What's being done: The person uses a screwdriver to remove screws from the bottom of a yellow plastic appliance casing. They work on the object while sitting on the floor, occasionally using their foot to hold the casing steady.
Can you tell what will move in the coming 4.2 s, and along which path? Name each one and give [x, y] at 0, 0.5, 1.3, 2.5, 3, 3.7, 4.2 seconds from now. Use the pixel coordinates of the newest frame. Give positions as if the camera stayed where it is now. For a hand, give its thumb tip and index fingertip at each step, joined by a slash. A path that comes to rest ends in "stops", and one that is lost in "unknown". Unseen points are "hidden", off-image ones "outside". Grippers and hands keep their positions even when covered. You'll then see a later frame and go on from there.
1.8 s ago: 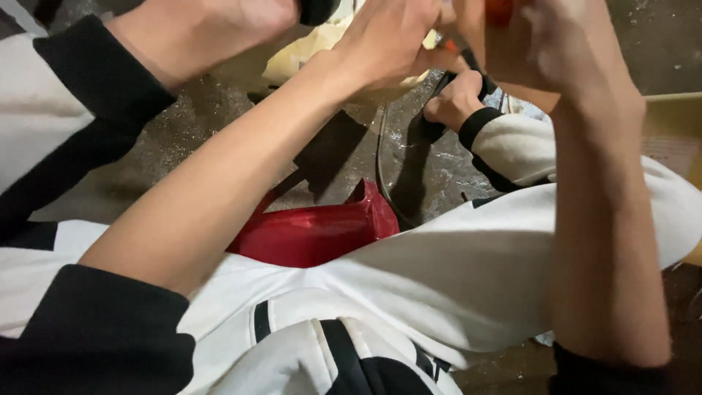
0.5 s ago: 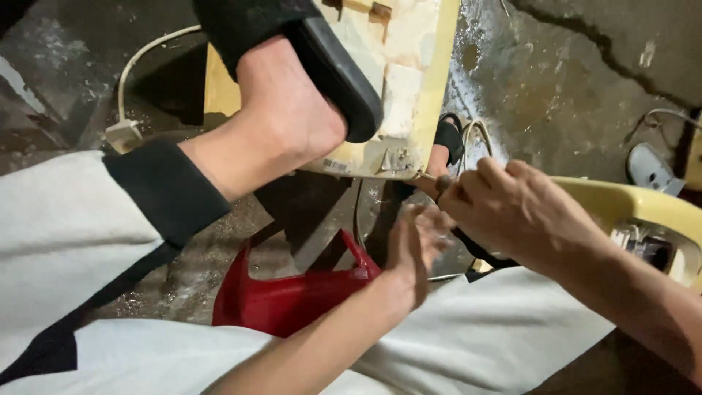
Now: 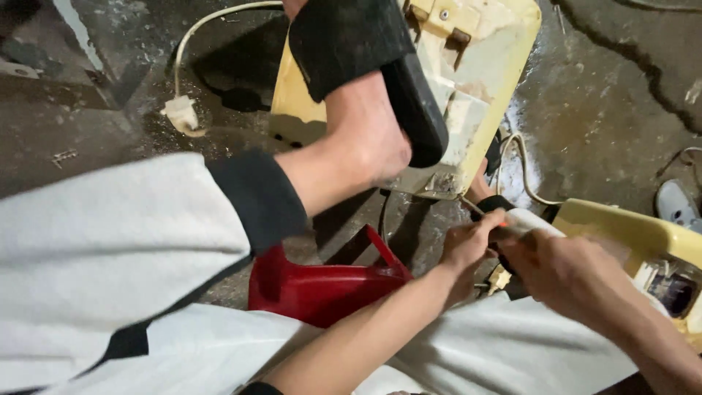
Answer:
orange and gray screwdriver: [499, 230] [474, 253] [467, 255] [490, 254] [487, 251] [483, 247] [492, 252]
left hand: [500, 210]/[492, 247] [485, 251]/[475, 265] [454, 255]/[449, 263] [438, 245]/[441, 252] [475, 224]/[456, 237] [499, 235]/[483, 236] [498, 230]/[499, 247]
right hand: [501, 243]/[533, 275] [481, 272]/[491, 250] [471, 257]/[488, 254] [501, 245]/[504, 265] [478, 262]/[491, 238] [485, 272]/[497, 254] [505, 269]/[521, 281]

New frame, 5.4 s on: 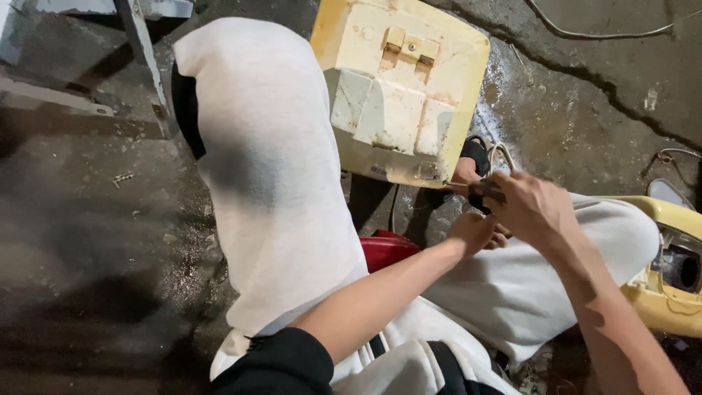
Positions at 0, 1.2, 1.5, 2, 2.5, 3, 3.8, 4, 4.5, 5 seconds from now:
orange and gray screwdriver: [483, 191] [492, 205] [490, 209] [490, 207] [493, 185] [487, 197] [483, 191] [488, 192] [483, 194] [476, 201]
left hand: [498, 215]/[498, 231] [335, 136]/[308, 125] [301, 101]/[303, 108] [341, 63]/[308, 48] [344, 64]/[305, 48] [344, 67]/[309, 47] [348, 68]/[313, 48] [347, 68]/[310, 48] [360, 57]/[319, 32] [393, 54]/[409, 84]
right hand: [489, 197]/[493, 186] [484, 207]/[498, 219] [485, 204]/[497, 217] [484, 204]/[503, 219] [498, 198]/[512, 189] [479, 198]/[493, 219] [483, 187]/[507, 210] [487, 184]/[513, 200] [479, 191]/[511, 208] [482, 207]/[494, 208]

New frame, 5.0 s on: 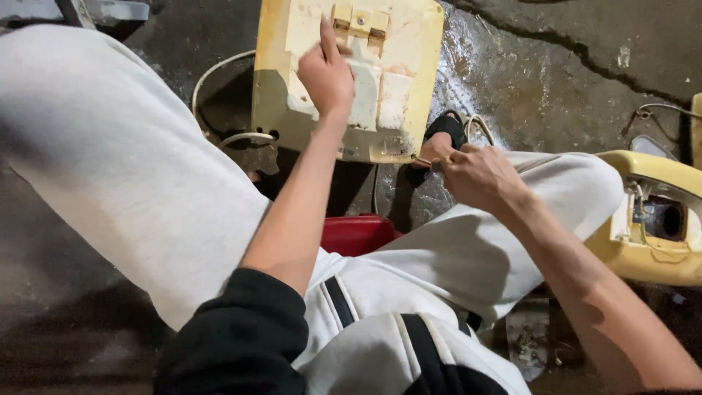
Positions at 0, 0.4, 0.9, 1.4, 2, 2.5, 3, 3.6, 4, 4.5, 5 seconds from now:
orange and gray screwdriver: [441, 166] [448, 161] [448, 152] [448, 143] [446, 123] [457, 139] [447, 173] [442, 154] [447, 151] [453, 147] [459, 143]
left hand: [326, 22]/[352, 53] [334, 34]/[383, 70] [419, 149]/[434, 120] [427, 153]/[441, 138] [426, 148]/[438, 130] [412, 85]/[397, 125] [441, 149]/[447, 182] [385, 87]/[428, 142] [386, 73]/[441, 58] [453, 96]/[476, 84] [430, 100]/[430, 116]
right hand: [447, 170]/[459, 171] [448, 161]/[455, 185] [447, 154]/[452, 159] [444, 141]/[468, 159] [452, 129]/[466, 127] [462, 140]/[469, 137] [453, 158]/[469, 184] [461, 156]/[466, 139] [437, 123]/[439, 96] [460, 105]/[479, 76] [482, 86]/[465, 89]

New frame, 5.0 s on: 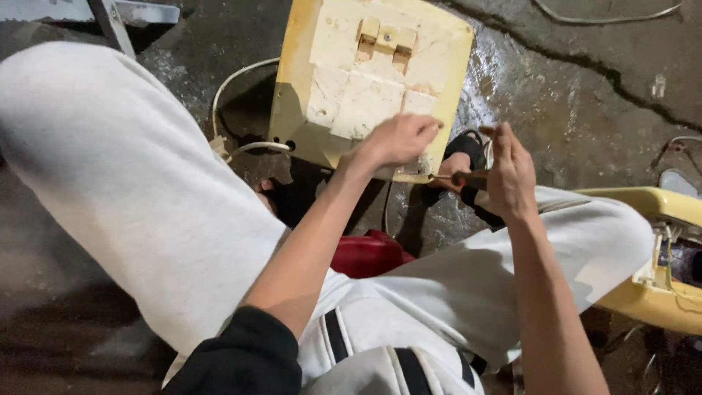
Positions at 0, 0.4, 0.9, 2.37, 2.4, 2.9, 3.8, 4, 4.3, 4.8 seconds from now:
orange and gray screwdriver: [469, 179] [463, 196] [464, 176] [462, 174] [463, 176] [462, 193] [464, 196] [470, 187] [466, 187] [462, 171]
left hand: [443, 130]/[441, 145] [405, 92]/[407, 99] [391, 83]/[400, 94] [389, 83]/[399, 91] [389, 83]/[399, 91] [417, 93]/[421, 95] [428, 150]/[438, 128] [445, 206]/[468, 181] [452, 194]/[456, 185] [471, 186]/[467, 170]
right hand: [497, 124]/[480, 122] [447, 196]/[455, 205] [477, 186]/[473, 190] [460, 169]/[473, 179] [458, 171]/[472, 179] [463, 203]/[463, 196] [478, 212]/[466, 206] [462, 199]/[478, 188] [471, 196]/[488, 202] [464, 185]/[475, 163]

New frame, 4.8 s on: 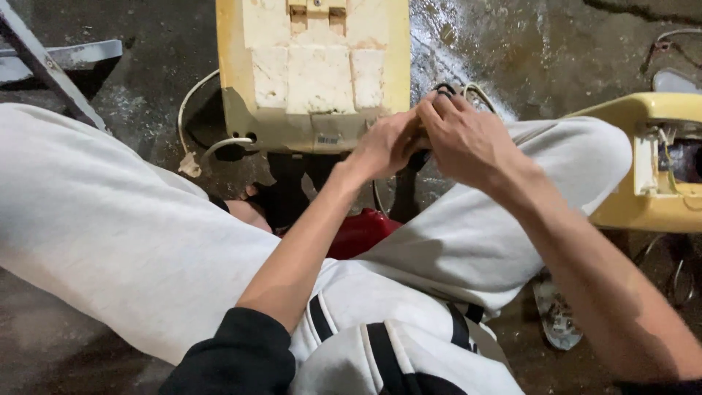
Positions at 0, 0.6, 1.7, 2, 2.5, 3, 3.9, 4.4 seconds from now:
orange and gray screwdriver: [421, 129] [428, 110] [471, 113] [466, 118] [427, 77] [425, 136] [455, 82] [493, 127]
left hand: [435, 142]/[428, 127] [384, 92]/[376, 59] [375, 93]/[377, 94] [374, 94]/[374, 94] [366, 93]/[369, 92] [363, 86]/[367, 92] [355, 98]/[357, 101] [378, 155]/[369, 166]
right hand: [424, 144]/[429, 119] [413, 110]/[439, 93] [483, 99]/[493, 101] [479, 102]/[486, 107] [424, 58]/[449, 56] [427, 119]/[446, 124] [465, 56]/[488, 66] [506, 108]/[510, 116]

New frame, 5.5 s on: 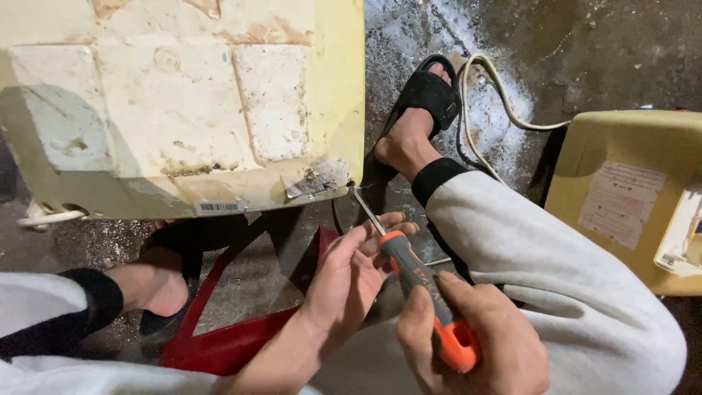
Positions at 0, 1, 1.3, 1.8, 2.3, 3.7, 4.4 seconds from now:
orange and gray screwdriver: [417, 280] [363, 230] [371, 264] [417, 229] [357, 253] [385, 249] [343, 253]
left hand: [365, 223]/[398, 219] [366, 243]/[350, 263] [358, 241]/[374, 263] [314, 217]/[331, 228] [360, 256]/[361, 265] [364, 206]/[406, 231] [351, 212]/[372, 239]
right hand: [425, 285]/[444, 281] [345, 242]/[376, 226] [353, 271]/[379, 265] [417, 226]/[438, 244] [343, 273]/[353, 267] [387, 253]/[407, 252] [334, 281]/[352, 251]

